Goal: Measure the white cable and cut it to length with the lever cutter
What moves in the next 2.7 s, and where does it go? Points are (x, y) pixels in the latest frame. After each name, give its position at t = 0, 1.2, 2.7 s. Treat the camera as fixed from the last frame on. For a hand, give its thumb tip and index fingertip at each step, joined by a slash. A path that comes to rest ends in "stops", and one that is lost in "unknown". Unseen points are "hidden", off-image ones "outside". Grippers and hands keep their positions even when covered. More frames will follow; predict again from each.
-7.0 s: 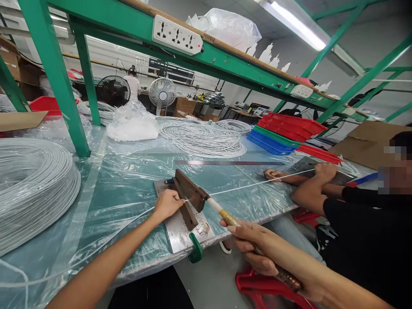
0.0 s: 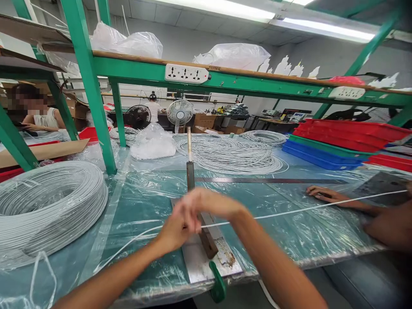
white cable: (205, 226) (204, 222) (182, 226)
cutter lever with blade and wooden handle: (190, 159) (237, 213) (238, 200)
left hand: (198, 225)/(197, 236) (203, 221)/(192, 226) (195, 221)/(190, 230)
right hand: (180, 201)/(171, 215) (250, 216)/(242, 215) (268, 188)/(241, 190)

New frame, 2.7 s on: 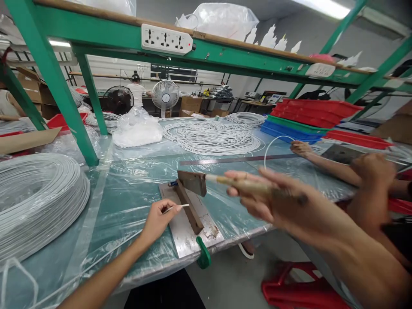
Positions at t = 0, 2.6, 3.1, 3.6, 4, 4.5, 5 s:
white cable: (169, 210) (188, 253) (192, 211) (156, 231) (180, 215) (185, 206) (192, 207)
cutter lever with blade and wooden handle: (222, 179) (172, 143) (172, 143) (172, 143) (172, 143) (174, 140) (180, 137)
left hand: (181, 204)/(177, 213) (173, 255)/(187, 232) unknown
right hand: (251, 164)/(225, 169) (217, 269)/(185, 241) (218, 188)/(217, 200) (120, 235)/(116, 259) (117, 262)/(122, 279) (174, 122)/(171, 127) (190, 109)/(177, 124)

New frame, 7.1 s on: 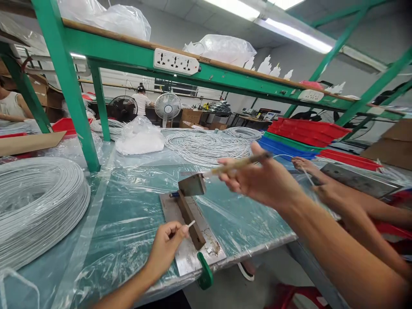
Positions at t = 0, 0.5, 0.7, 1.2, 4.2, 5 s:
white cable: (188, 226) (195, 243) (186, 234) (168, 211) (191, 225) (181, 215)
cutter lever with blade and wooden handle: (218, 171) (181, 151) stops
left hand: (189, 225)/(186, 241) (195, 243)/(192, 262) (187, 234)/(185, 254) (173, 189)/(178, 209) (191, 229)/(190, 233) (176, 216)/(179, 221)
right hand: (245, 142)/(217, 163) (184, 123)/(177, 133) (175, 131)/(173, 133) (169, 298)/(161, 296) outside (186, 124)/(179, 135)

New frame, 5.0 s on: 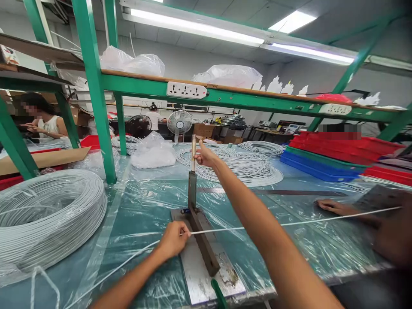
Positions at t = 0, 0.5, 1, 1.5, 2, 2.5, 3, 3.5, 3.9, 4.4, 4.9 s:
white cable: (193, 233) (208, 237) (217, 240) (209, 238) (206, 239) (204, 238) (207, 235) (206, 236) (207, 237) (165, 247) (192, 238)
cutter lever with blade and wooden handle: (193, 167) (213, 174) (216, 177) (232, 194) (237, 210) (236, 209) (236, 209) (245, 248) (247, 263) (235, 277) (229, 197)
left hand: (187, 233)/(190, 239) (203, 238)/(204, 240) (214, 238)/(204, 244) (208, 238)/(202, 245) (206, 235)/(195, 246) (201, 238)/(198, 245) (209, 233)/(198, 242) (207, 236)/(195, 240) (207, 235)/(195, 240) (207, 235)/(193, 238) (202, 236)/(201, 251)
right hand: (197, 141)/(191, 152) (225, 152)/(216, 160) (227, 154)/(219, 162) (236, 178)/(238, 189) (244, 201)/(247, 208) (245, 202)/(247, 208) (243, 201)/(246, 209) (260, 265)/(239, 246) (246, 284)/(245, 281) outside (261, 170)/(229, 188)

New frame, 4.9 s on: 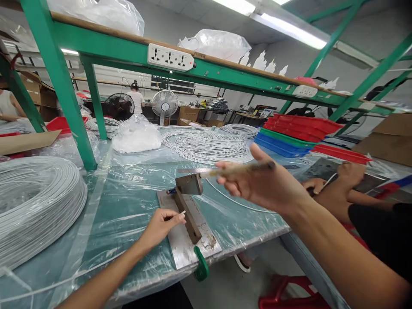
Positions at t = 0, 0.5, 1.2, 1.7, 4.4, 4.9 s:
white cable: (177, 216) (182, 226) (132, 208) (161, 226) (141, 239) (157, 225)
cutter lever with blade and wooden handle: (214, 173) (176, 149) stops
left hand: (186, 214)/(185, 226) (187, 225)/(189, 243) (129, 178)/(140, 199) (160, 185)/(172, 193) unknown
right hand: (245, 145)/(214, 165) (178, 122)/(174, 131) outside/(139, 293) (161, 266)/(150, 279) (131, 231)/(121, 245) (93, 237)/(83, 261)

